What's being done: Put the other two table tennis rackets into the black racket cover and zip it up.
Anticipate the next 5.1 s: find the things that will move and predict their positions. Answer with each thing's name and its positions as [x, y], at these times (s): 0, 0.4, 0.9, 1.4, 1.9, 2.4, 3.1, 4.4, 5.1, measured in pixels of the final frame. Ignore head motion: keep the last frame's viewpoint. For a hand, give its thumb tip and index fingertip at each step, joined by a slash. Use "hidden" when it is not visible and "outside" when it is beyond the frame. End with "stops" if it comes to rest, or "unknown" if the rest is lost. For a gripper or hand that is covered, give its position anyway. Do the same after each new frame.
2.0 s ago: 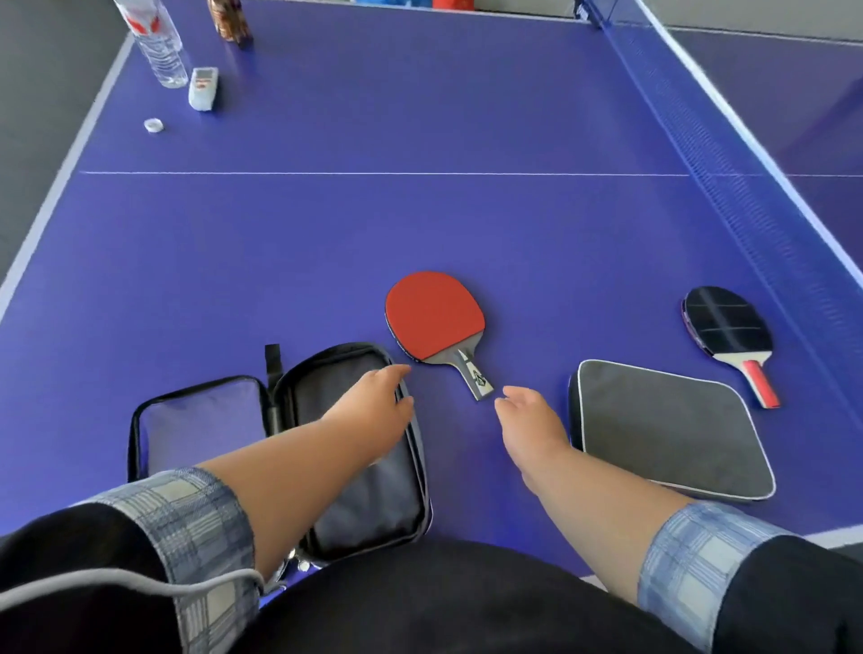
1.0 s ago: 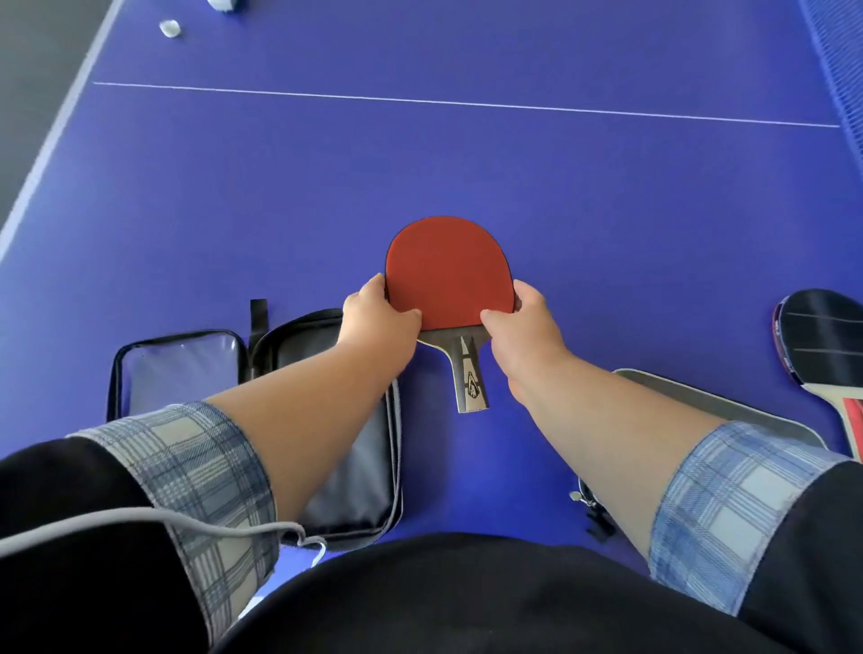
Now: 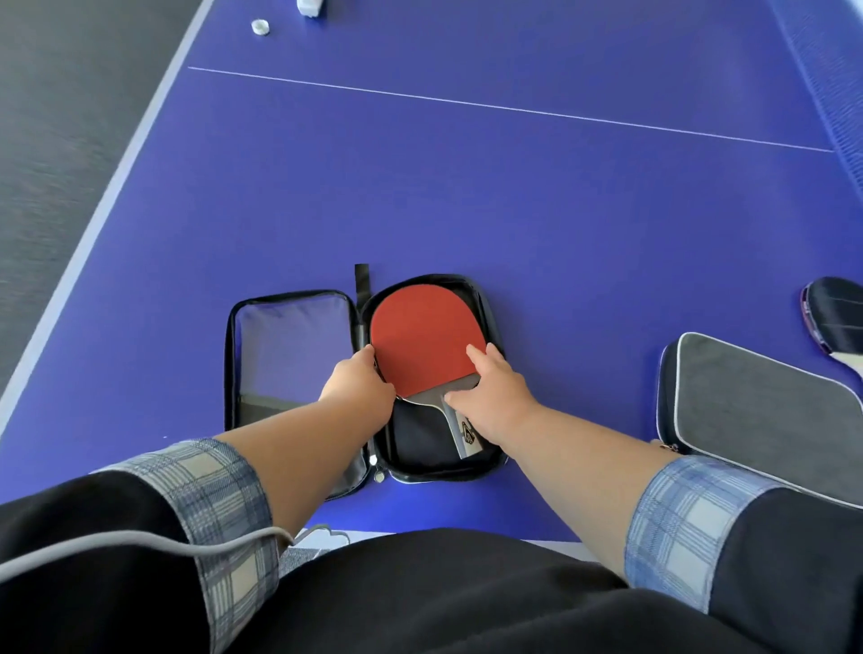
black table tennis racket: [837, 321] [837, 321] [837, 321] [837, 321] [843, 332] [848, 306] [624, 331] [439, 343] [437, 345]
left hand: [378, 386]/[384, 374] [444, 355]/[425, 310] [745, 328]/[723, 295] [845, 341]/[812, 318] [854, 342]/[848, 340] [845, 302]/outside [601, 344]/[607, 335] [394, 368]/[408, 356] [337, 363]/[326, 333]
right hand: [450, 390]/[470, 340] [491, 371]/[512, 324] [824, 338]/[826, 325] outside outside outside [696, 339]/[690, 306] [478, 366]/[494, 330] [467, 365]/[478, 318]

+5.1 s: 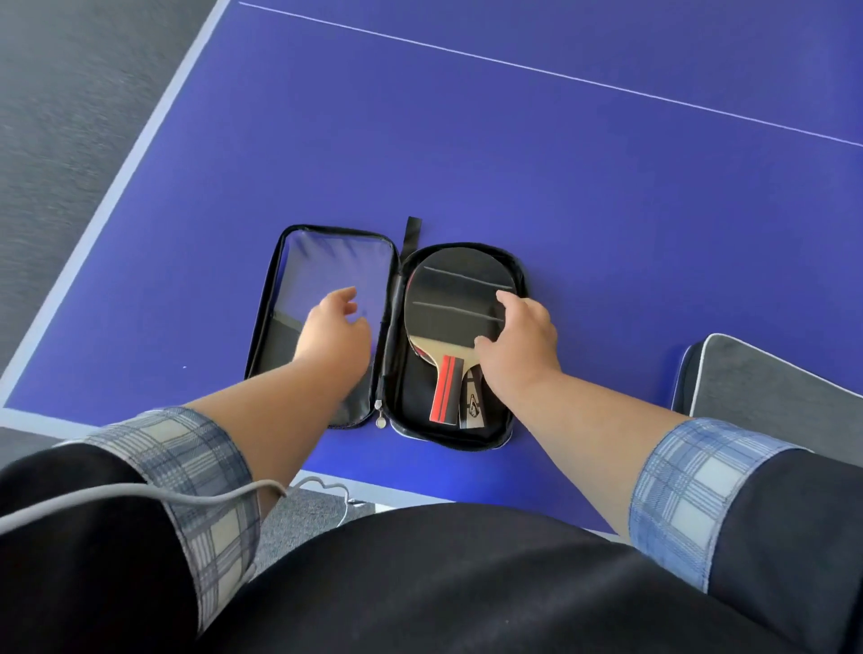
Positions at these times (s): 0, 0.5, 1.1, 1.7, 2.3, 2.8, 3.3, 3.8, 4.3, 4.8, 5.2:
black table tennis racket: [456, 313] [466, 298] [466, 298] hidden hidden hidden hidden hidden hidden hidden hidden
black racket cover with clear window: [388, 337] [392, 339] [445, 337] [471, 342] [468, 340] [468, 336] [471, 341] [478, 348] [482, 343] [472, 337] [469, 340]
left hand: [354, 317]/[347, 286] [263, 337]/[250, 341] [348, 292]/[384, 311] [444, 398]/[453, 362] [382, 396]/[393, 353] [392, 423]/[391, 435] [480, 466]/[482, 453] [491, 471]/[484, 480] [492, 397]/[501, 362] [511, 371]/[509, 326] [512, 372]/[509, 326]
right hand: [483, 335]/[501, 290] [430, 363]/[431, 311] [341, 317]/[350, 298] [519, 387]/[531, 355] [442, 400]/[440, 340] [434, 402]/[429, 349] [433, 402]/[428, 350] [500, 449]/[493, 478] [526, 488]/[511, 489] [565, 427]/[568, 448] [581, 367]/[573, 372]

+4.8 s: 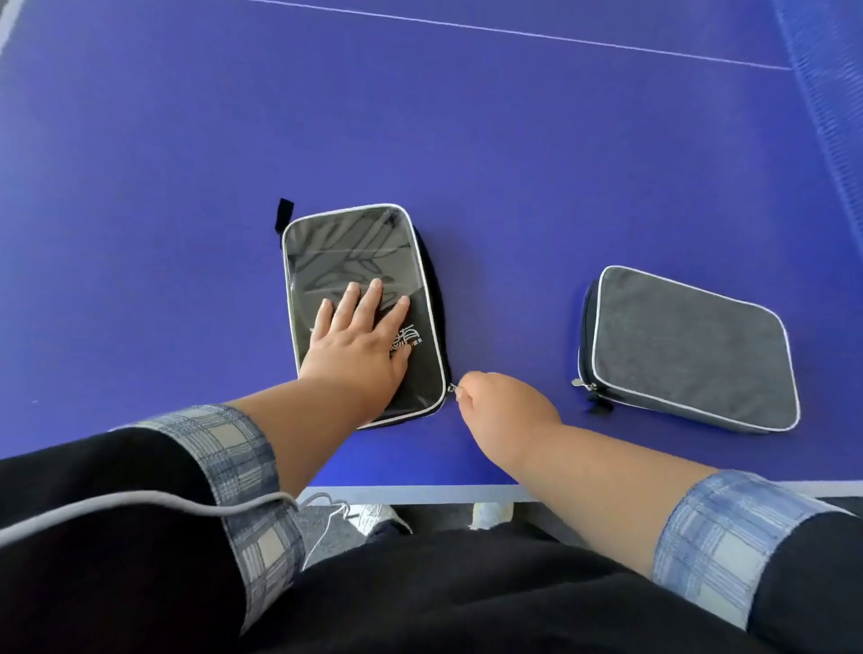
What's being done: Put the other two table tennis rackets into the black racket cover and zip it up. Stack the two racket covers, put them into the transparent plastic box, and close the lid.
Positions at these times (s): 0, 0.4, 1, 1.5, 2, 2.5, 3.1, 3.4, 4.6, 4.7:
black racket cover with clear window: [364, 313] [363, 315] [367, 315] [373, 313] [378, 298] [384, 310] [388, 308] [391, 308] [606, 317] [652, 319]
left hand: [406, 341]/[400, 295] [408, 342]/[401, 295] [397, 293]/[384, 248] [402, 289]/[385, 245] [305, 178]/[310, 160] [337, 198]/[341, 210] [278, 264]/[282, 271] [282, 285]/[278, 292] [576, 310]/[567, 313] [624, 316]/[618, 319]
right hand: [472, 388]/[477, 409] [481, 324]/[472, 331] [446, 226]/[446, 232] [389, 187]/[391, 196] [366, 210]/[365, 170] [340, 273]/[355, 225] [336, 270]/[349, 222] [413, 266]/[433, 240] [657, 400]/[633, 389] [678, 403]/[661, 383]

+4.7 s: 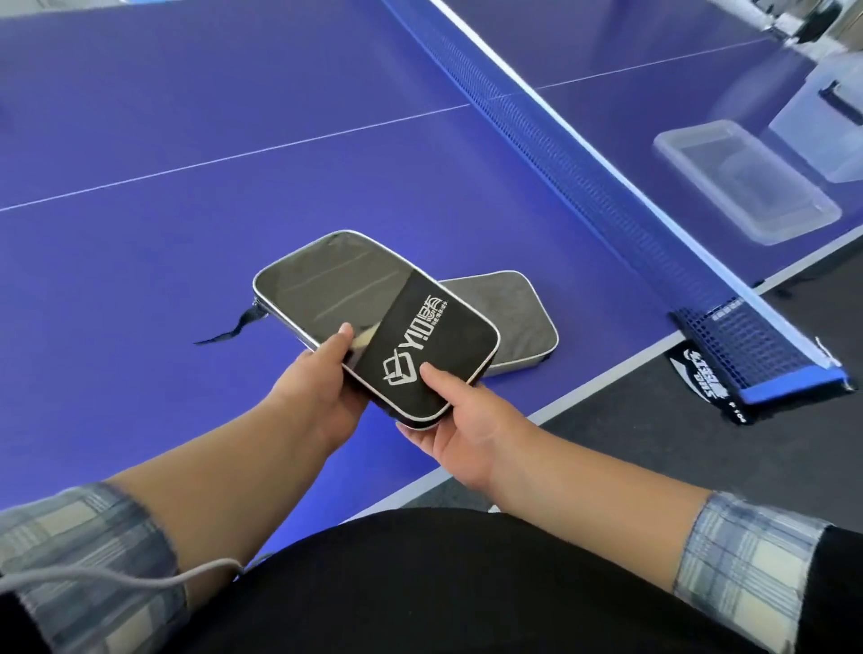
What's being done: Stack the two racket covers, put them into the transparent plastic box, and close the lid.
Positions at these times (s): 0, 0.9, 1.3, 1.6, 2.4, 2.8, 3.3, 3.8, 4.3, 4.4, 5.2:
black racket cover with clear window: [378, 324] [473, 318] [469, 311] [469, 316] [607, 270] outside outside outside outside outside outside
gray racket cover: [506, 317] [506, 317] [506, 317] [466, 408] [537, 378] [719, 383] outside outside outside outside outside
left hand: [355, 332]/[366, 334] [405, 345]/[385, 345] [387, 321]/[380, 331] [398, 324]/[388, 336] [549, 231]/[535, 256] outside/[828, 267] outside outside outside outside outside
right hand: [415, 374]/[414, 365] [533, 317]/[534, 316] [531, 309]/[532, 301] [536, 288]/[537, 299] [712, 276]/[686, 292] outside outside outside outside outside outside

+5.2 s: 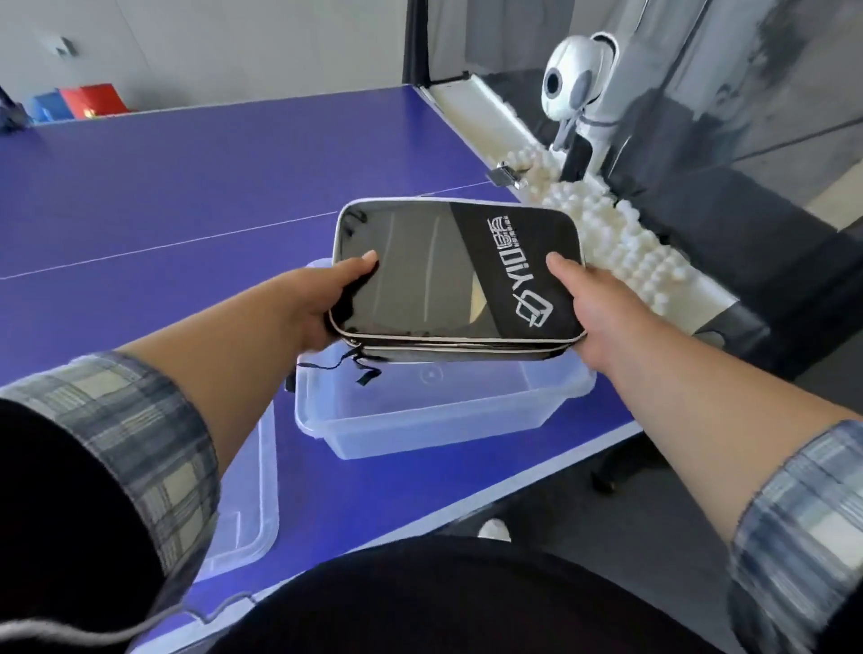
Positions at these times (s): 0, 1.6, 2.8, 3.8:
black racket cover with clear window: [458, 272] [440, 330] [438, 324] [438, 324]
gray racket cover: [458, 355] [466, 382] hidden [404, 384]
transparent plastic box lid: [243, 492] [243, 492] [243, 492] [125, 448]
left hand: [380, 262]/[382, 281] [401, 369]/[405, 369] [169, 422]/[150, 403] [16, 521]/[21, 554]
right hand: [542, 259]/[538, 271] [473, 315]/[479, 313] [245, 328]/[239, 305] [232, 459]/[253, 429]

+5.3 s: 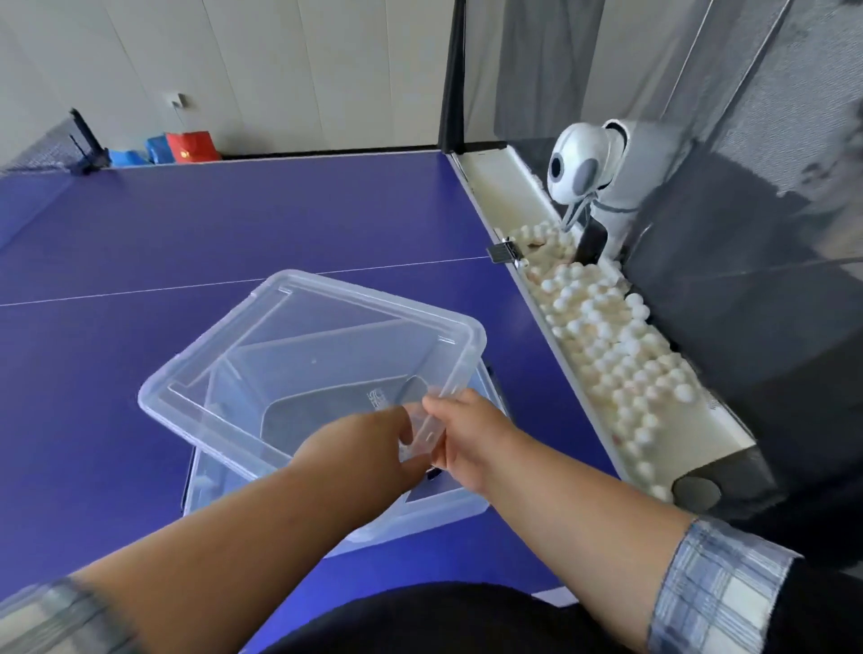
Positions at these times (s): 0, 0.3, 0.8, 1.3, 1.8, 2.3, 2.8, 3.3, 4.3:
transparent plastic box lid: [317, 378] [337, 394] [343, 418] [340, 428] [347, 421] [340, 425] [334, 422] [333, 424] [357, 419]
left hand: [439, 452]/[409, 454] [490, 401]/[461, 407] [514, 430]/[503, 399] [502, 417]/[503, 413] [474, 400]/[462, 353] [472, 418]/[492, 368] [473, 406]/[478, 380] [469, 413]/[479, 370] [205, 417]/[205, 433]
right hand: [424, 402]/[412, 397] [466, 367]/[460, 359] [471, 358]/[478, 348] [467, 368]/[477, 343] [473, 373]/[473, 372] [473, 402]/[496, 347] [479, 396]/[490, 349] [476, 385]/[495, 342] [257, 420]/[285, 384]

